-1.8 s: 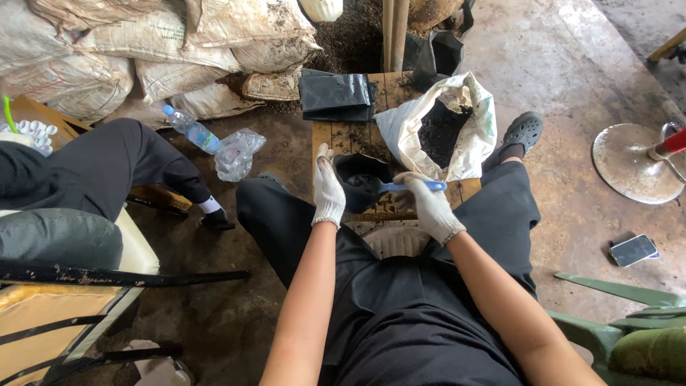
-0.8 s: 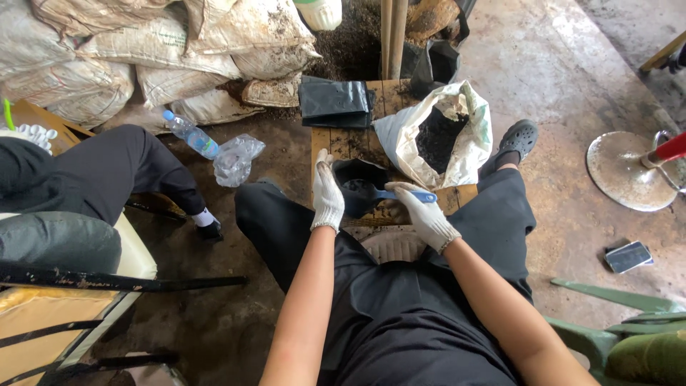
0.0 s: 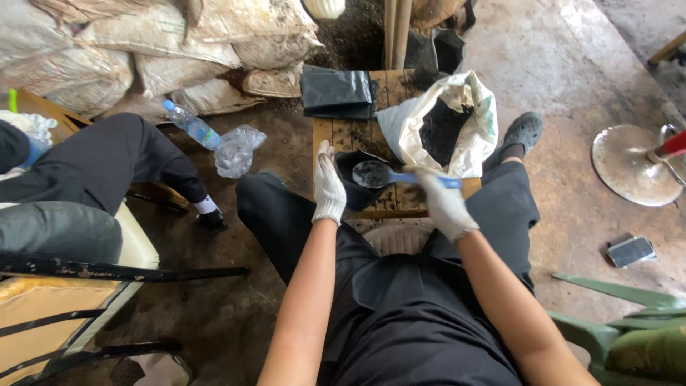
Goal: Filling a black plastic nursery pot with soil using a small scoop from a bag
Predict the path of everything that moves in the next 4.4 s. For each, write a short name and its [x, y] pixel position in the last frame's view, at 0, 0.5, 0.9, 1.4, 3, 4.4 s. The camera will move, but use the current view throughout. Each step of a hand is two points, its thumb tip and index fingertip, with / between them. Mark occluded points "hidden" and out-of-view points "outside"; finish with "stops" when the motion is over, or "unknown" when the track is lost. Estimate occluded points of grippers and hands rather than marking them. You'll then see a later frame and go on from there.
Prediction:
small scoop with blue handle: [399, 178] [477, 127] [451, 142] [459, 139] [387, 181] [391, 183]
right hand: [409, 168]/[405, 168] [482, 130]/[480, 120] [458, 139]/[447, 133] [458, 145]/[451, 132] [398, 186]/[383, 181] [410, 176]/[398, 175]

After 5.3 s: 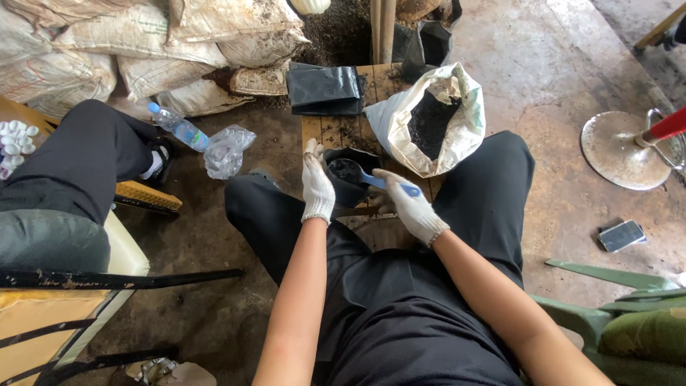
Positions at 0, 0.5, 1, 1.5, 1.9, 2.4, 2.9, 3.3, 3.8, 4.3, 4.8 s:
small scoop with blue handle: [371, 179] [380, 179] [386, 179] [384, 182] [386, 181] [381, 172] [375, 167] [472, 131] [451, 144] [462, 141] [409, 165]
right hand: [386, 178]/[375, 171] [393, 175]/[383, 170] [401, 173]/[391, 169] [403, 173]/[396, 169] [404, 169]/[398, 166] [394, 167]/[388, 163] [382, 154]/[381, 155] [495, 116]/[477, 130] [468, 136]/[456, 142] [488, 134]/[473, 138] [430, 158]/[417, 165]

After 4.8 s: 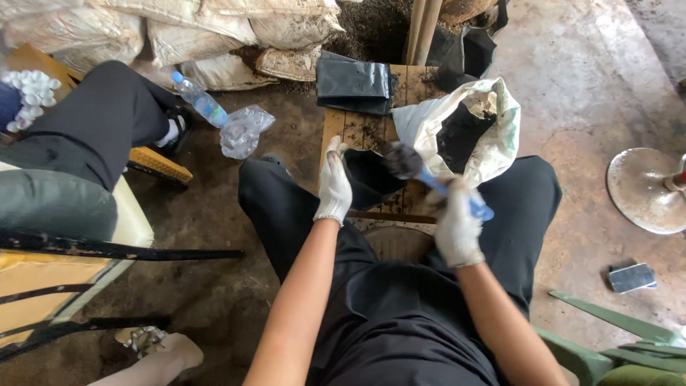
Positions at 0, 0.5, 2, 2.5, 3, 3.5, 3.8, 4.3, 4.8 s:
small scoop with blue handle: [431, 180] [387, 198] [396, 178] [410, 190] [407, 187] [408, 191] [413, 188] [475, 170] [496, 148]
right hand: [454, 176]/[439, 182] [390, 213]/[377, 202] [411, 166]/[397, 181] [428, 170]/[413, 186] [431, 172]/[413, 185] [414, 175]/[400, 187] [446, 170]/[410, 180] [513, 158]/[474, 165] [503, 139]/[494, 152]

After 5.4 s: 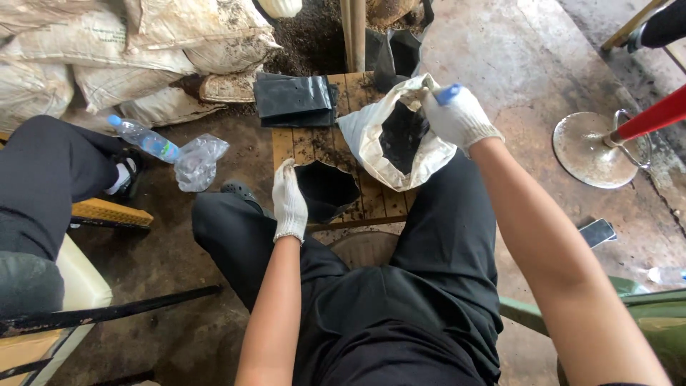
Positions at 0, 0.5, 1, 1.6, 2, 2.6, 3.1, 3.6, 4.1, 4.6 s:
small scoop with blue handle: [431, 105] [437, 88] [448, 122] [425, 123] [428, 121] [423, 106] [417, 128] [427, 120] [431, 145] [432, 147]
left hand: [285, 168]/[290, 159] [283, 161]/[291, 156] [283, 163]/[289, 156] [287, 163]/[293, 156] [283, 164]/[288, 155] [286, 165]/[292, 156] [281, 169]/[282, 159] [299, 192]/[296, 171] [303, 180]/[297, 163] [282, 168]/[292, 158]
right hand: [420, 95]/[426, 119] [432, 83]/[444, 77] [440, 112]/[436, 126] [419, 116]/[417, 122] [423, 112]/[422, 120] [421, 86]/[423, 108] [407, 119]/[404, 132] [419, 105]/[416, 121] [444, 131]/[429, 143] [465, 137]/[441, 142]

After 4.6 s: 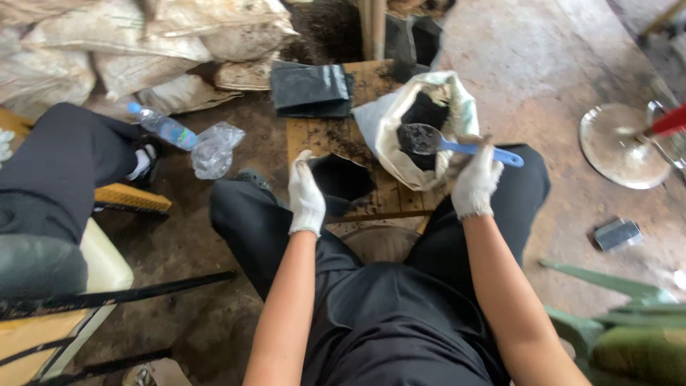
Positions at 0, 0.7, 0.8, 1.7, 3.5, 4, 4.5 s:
small scoop with blue handle: [452, 146] [359, 185] [361, 185] [349, 193] [364, 191] stops
left hand: [297, 163]/[307, 153] [297, 166]/[303, 150] [296, 165]/[298, 151] [295, 166]/[298, 152] [295, 166]/[291, 151] [299, 175]/[295, 160] [292, 166]/[295, 152]
right hand: [488, 136]/[462, 141] [362, 198]/[353, 194] [366, 199]/[354, 196] [356, 192]/[346, 191] [373, 184]/[363, 184] stops

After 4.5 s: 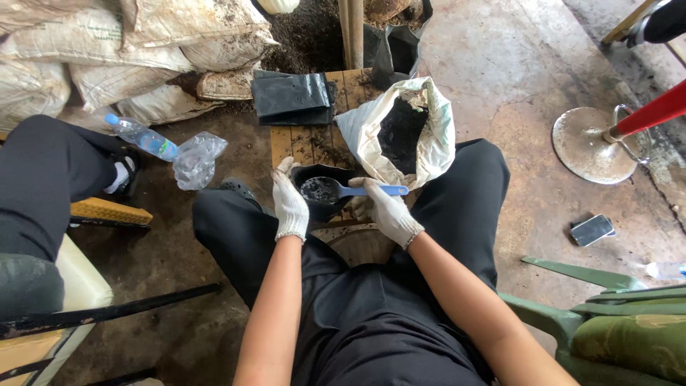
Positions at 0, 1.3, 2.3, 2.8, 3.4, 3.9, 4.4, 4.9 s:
small scoop with blue handle: [348, 191] [350, 187] [437, 134] [426, 108] [417, 126] [409, 98] [402, 108] [415, 123]
left hand: [276, 169]/[278, 155] [272, 169]/[289, 154] [275, 163]/[284, 145] [272, 165]/[282, 147] [282, 155]/[285, 144] [279, 161]/[280, 148] stops
right hand: [361, 182]/[350, 183] [356, 168]/[351, 179] [461, 128]/[454, 135] [432, 94]/[416, 104] [415, 122]/[406, 125] [400, 103]/[390, 99] [396, 108]/[387, 112] [414, 133]/[406, 133]

